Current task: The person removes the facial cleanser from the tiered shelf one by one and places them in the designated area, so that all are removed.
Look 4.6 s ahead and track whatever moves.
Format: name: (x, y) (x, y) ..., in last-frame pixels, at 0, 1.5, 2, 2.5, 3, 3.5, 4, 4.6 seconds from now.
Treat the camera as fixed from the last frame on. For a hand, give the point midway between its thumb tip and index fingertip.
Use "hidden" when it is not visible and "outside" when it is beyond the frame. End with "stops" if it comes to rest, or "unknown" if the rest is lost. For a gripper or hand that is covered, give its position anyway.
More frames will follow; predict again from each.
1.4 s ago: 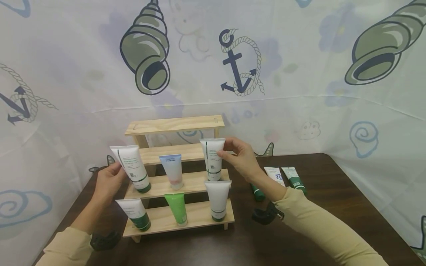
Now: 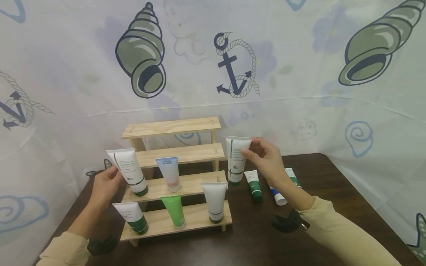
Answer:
large white cleanser tube with green cap: (236, 160) (313, 173) (314, 180) stops
right hand: (238, 148) (309, 155) (308, 163) (306, 166) (306, 167) (305, 168) stops

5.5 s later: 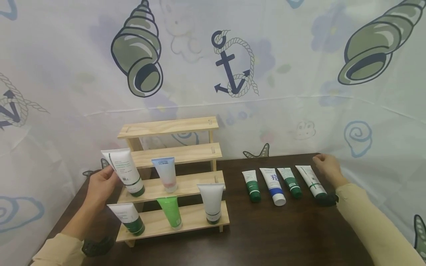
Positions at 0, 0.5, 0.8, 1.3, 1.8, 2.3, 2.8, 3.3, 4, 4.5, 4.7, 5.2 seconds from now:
pale blue and pink cleanser tube: (166, 174) (166, 174) (166, 174) (166, 174) (166, 174) (166, 174) (166, 174) (167, 174) (170, 171) (189, 154) (206, 147) (261, 144)
right hand: (308, 158) (283, 135) (253, 133) (207, 144) (181, 151) (170, 157) (165, 160) (163, 162) (168, 158) (190, 143) (207, 137) (263, 133)

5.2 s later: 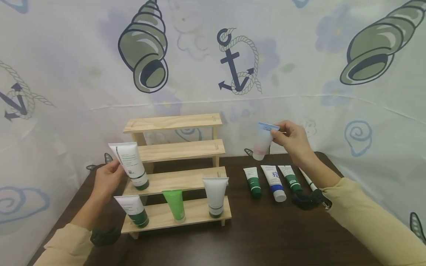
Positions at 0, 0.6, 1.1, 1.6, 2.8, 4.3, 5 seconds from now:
pale blue and pink cleanser tube: (264, 140) (312, 149) (326, 153) (333, 157) (329, 173) (328, 175) (329, 176)
right hand: (266, 130) (315, 137) (328, 142) (332, 147) (324, 159) (321, 163) (324, 166)

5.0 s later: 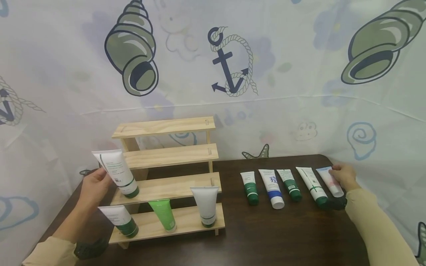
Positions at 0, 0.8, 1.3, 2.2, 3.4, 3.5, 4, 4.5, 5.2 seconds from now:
large white cleanser tube with green cap: (118, 173) (118, 173) (118, 173) (118, 173) (118, 173) (118, 173) (120, 172) (120, 172) (126, 165)
right hand: (325, 170) (328, 171) (307, 145) (186, 146) (120, 159) (119, 159) (115, 157) (113, 162) (121, 154)

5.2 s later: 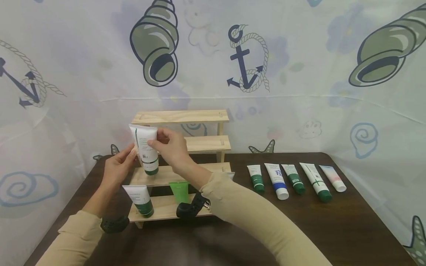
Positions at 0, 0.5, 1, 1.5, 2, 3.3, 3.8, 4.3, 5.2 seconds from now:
large white cleanser tube with green cap: (146, 149) (166, 136) (202, 126) (244, 130) (269, 164) (273, 233) stops
right hand: (145, 138) (166, 126) (203, 117) (245, 124) (269, 155) (265, 212) (264, 217) (265, 216) (270, 213)

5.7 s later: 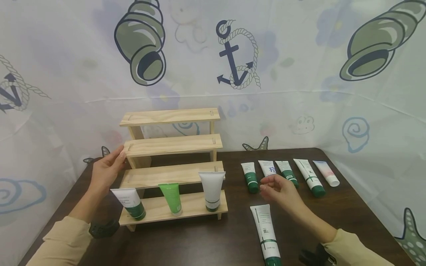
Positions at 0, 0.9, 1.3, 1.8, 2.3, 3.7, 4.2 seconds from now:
plain white cleanser tube with green cap: (212, 191) (212, 191) (212, 189) (212, 189) (222, 187) (291, 210) (294, 228)
right hand: (255, 185) (217, 174) (212, 176) (209, 179) (220, 176) (285, 188) (284, 206)

